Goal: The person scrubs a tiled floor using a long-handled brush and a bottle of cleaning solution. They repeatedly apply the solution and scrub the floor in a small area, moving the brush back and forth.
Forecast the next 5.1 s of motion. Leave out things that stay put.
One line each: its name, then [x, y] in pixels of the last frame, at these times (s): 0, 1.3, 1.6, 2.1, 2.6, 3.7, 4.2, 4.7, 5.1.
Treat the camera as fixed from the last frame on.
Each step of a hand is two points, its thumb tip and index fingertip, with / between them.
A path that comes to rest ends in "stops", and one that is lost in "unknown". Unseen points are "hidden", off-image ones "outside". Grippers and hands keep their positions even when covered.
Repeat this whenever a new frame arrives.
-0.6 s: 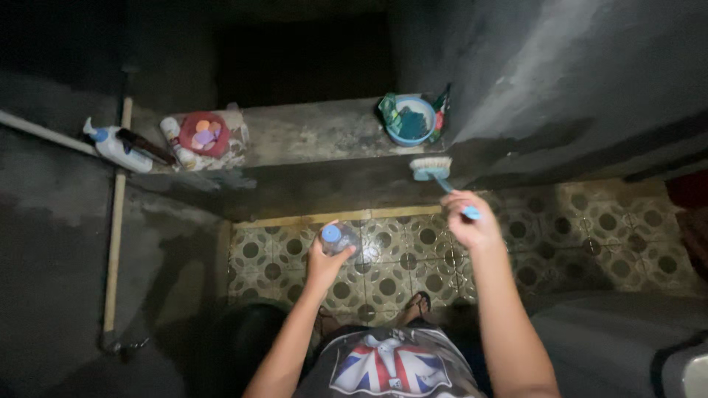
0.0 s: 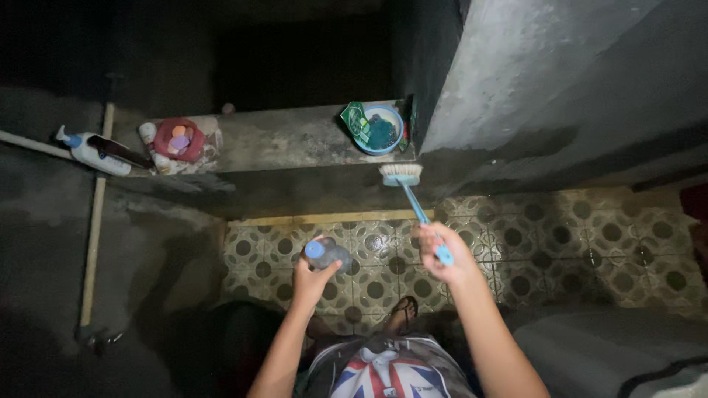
light blue long-handled scrub brush: [417, 208] [439, 214] [471, 217] [498, 219] [489, 226] [535, 219] [517, 223] [524, 221] [528, 222]
clear plastic bottle with blue cap: [326, 254] [323, 249] [352, 249] [356, 257] [322, 264] [360, 252] [349, 257] [362, 256] [361, 257]
left hand: [339, 264]/[325, 239] [335, 259]/[323, 233] [365, 256]/[350, 230] [368, 266]/[354, 239] [334, 276]/[324, 248] [373, 262]/[360, 234] [361, 270]/[350, 241] [375, 270]/[363, 238] [377, 270]/[363, 238]
right hand: [426, 223]/[430, 228] [448, 237]/[447, 237] [488, 245]/[487, 245] [514, 247]/[511, 247] [484, 259]/[489, 274] [545, 251]/[543, 253] [522, 253]/[525, 263] [533, 254]/[531, 257] [539, 256]/[536, 257]

